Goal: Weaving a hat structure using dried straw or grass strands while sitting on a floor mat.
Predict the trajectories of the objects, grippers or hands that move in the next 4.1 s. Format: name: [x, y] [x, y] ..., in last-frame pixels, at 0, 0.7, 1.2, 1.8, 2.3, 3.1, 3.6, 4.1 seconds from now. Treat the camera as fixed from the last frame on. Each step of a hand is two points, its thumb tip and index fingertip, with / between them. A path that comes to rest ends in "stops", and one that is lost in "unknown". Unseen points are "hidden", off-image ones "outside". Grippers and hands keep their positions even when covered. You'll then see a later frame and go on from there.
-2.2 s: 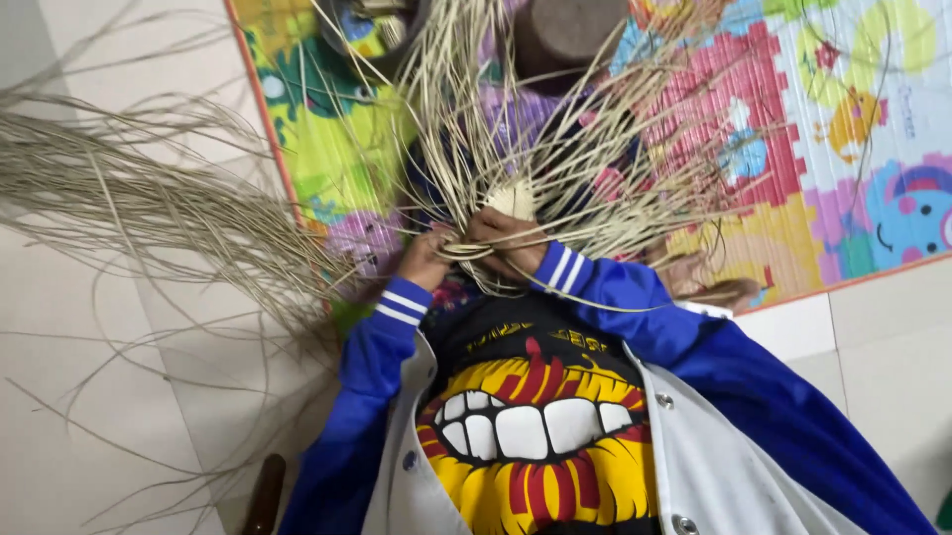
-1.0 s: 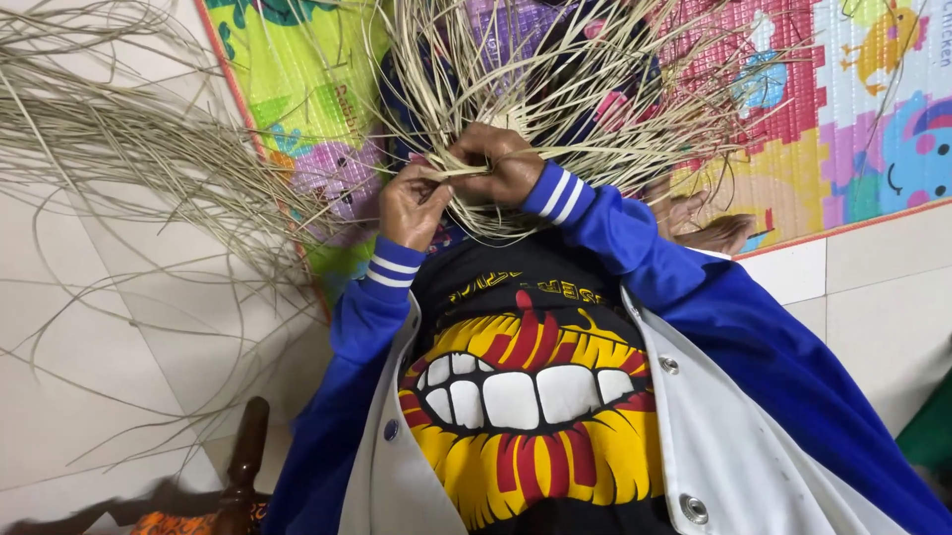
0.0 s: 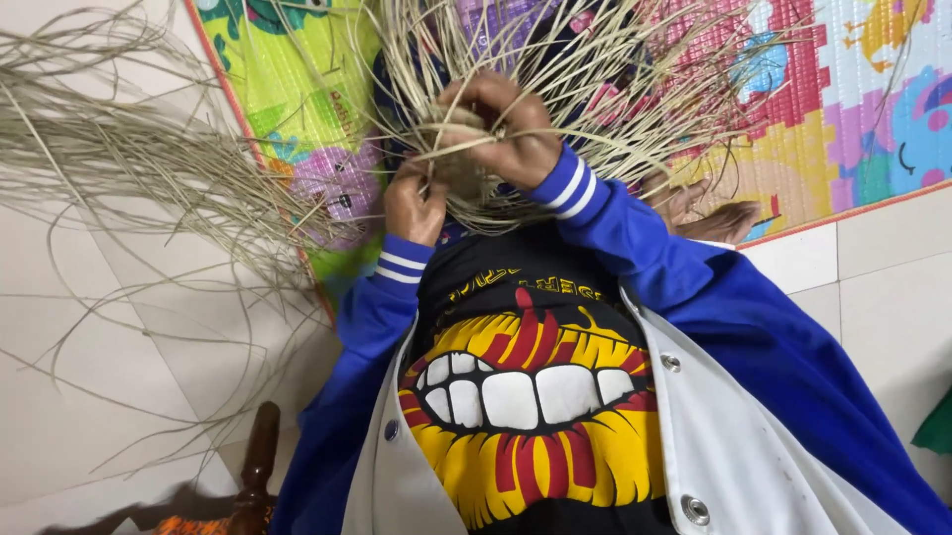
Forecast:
right hand: [440, 144]/[442, 118] [449, 173]/[454, 162] [438, 242]/[441, 199] [457, 189]/[469, 184] [476, 100]/[486, 100] [454, 192]/[465, 183] [829, 11]/[897, 5] [438, 233]/[470, 170]

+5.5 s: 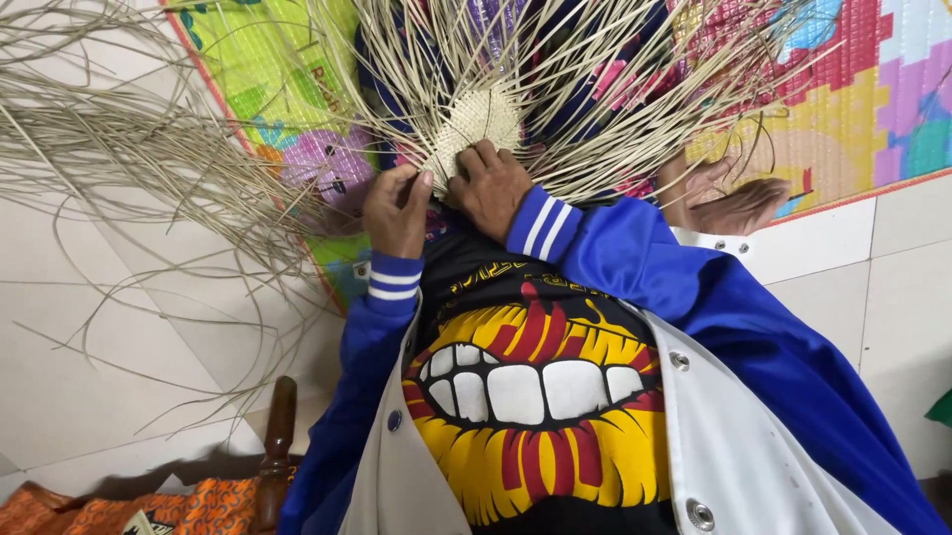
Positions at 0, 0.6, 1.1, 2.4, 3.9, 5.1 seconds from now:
partly woven straw hat with long loose strands: [476, 134] [485, 136] [486, 128] [480, 125] [456, 213] [447, 174]
left hand: [431, 174]/[416, 165] [436, 164]/[439, 182] [442, 155]/[440, 158] [431, 227]/[423, 226] outside [373, 201]/[360, 201]
right hand: [458, 188]/[466, 183] [533, 210]/[551, 159] [453, 163]/[440, 141] [448, 147]/[437, 137] [436, 237]/[426, 228] [425, 207]/[409, 182]

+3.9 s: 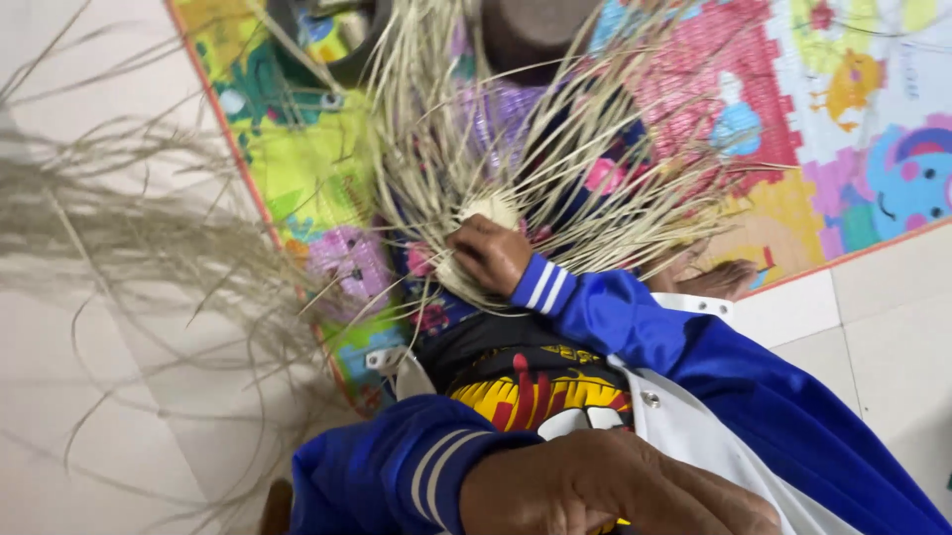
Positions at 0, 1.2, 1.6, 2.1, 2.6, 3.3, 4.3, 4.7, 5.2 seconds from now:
partly woven straw hat with long loose strands: [482, 235] [484, 196] [484, 190] [485, 186] [489, 191] [499, 191] [506, 188] [513, 195] [514, 186]
left hand: outside [407, 209]/[396, 206] [419, 210]/[408, 212] [418, 213]/[423, 213] [427, 225]/[434, 225] [426, 235]/[427, 226] [452, 226]/[449, 226] [454, 230]/[446, 235] [456, 230]/[456, 223]
right hand: [458, 255]/[451, 244] [454, 223]/[444, 197] [460, 218]/[444, 194] [466, 212]/[449, 194] [467, 221]/[462, 210] [426, 220]/[425, 209] [467, 243]/[472, 239] [438, 212]/[441, 218] [454, 220]/[459, 208]

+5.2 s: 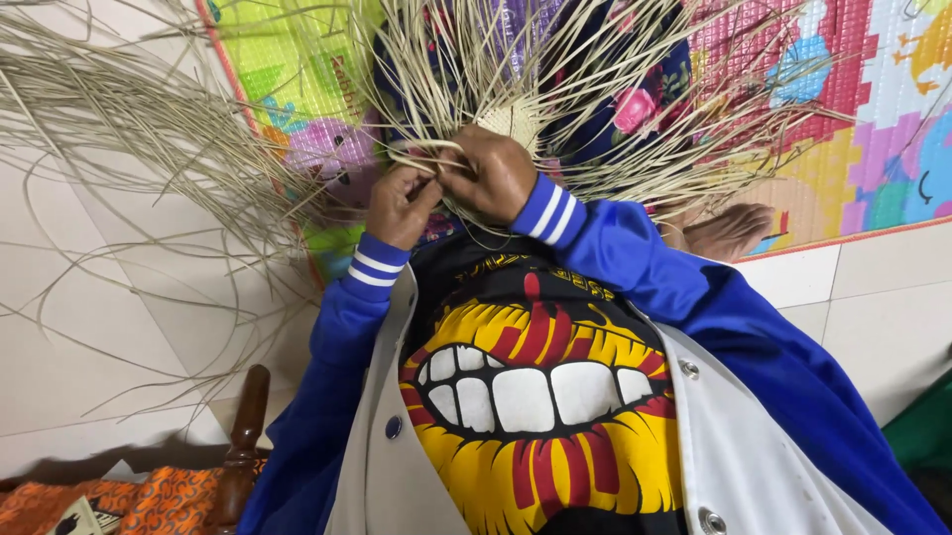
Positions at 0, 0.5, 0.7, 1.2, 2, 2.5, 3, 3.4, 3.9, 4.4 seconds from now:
left hand: [444, 188]/[443, 181] [449, 175]/[453, 179] [447, 181]/[446, 185] [450, 175]/[446, 181] [447, 168]/[443, 167] [455, 175]/[451, 180] [454, 174]/[445, 163] [450, 166]/[446, 168] [453, 168]/[449, 183] [459, 180]/[447, 181]
right hand: [441, 177]/[445, 165] [459, 172]/[455, 156] [466, 201]/[479, 193] [457, 170]/[460, 173] [448, 196]/[463, 187] [471, 197]/[480, 194] [448, 134]/[462, 126] [455, 183]/[468, 176] [479, 176]/[499, 182] [452, 152]/[468, 160]

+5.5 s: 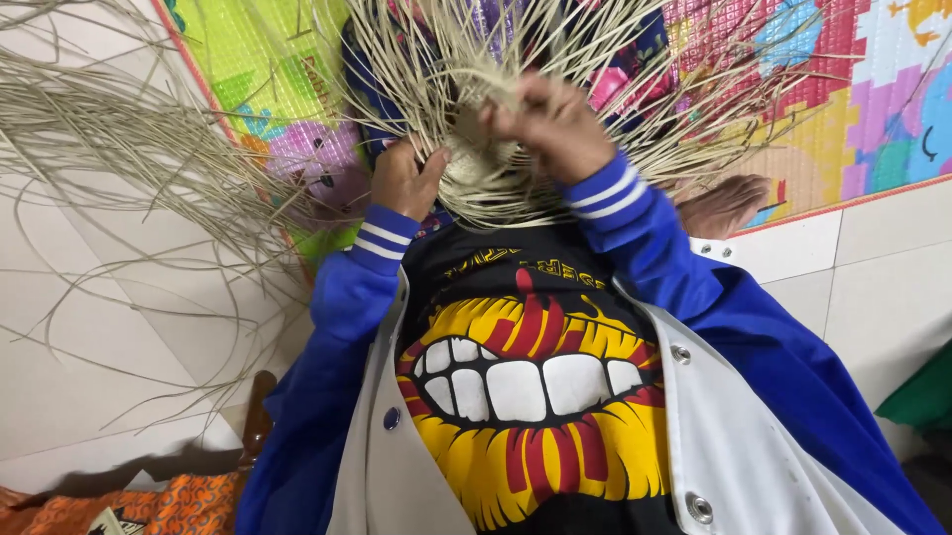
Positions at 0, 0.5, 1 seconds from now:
left hand: [445, 151]/[432, 158] [452, 146]/[423, 155] [381, 80]/[376, 87]
right hand: [498, 125]/[495, 111] [484, 208]/[465, 200] [454, 191]/[465, 181]

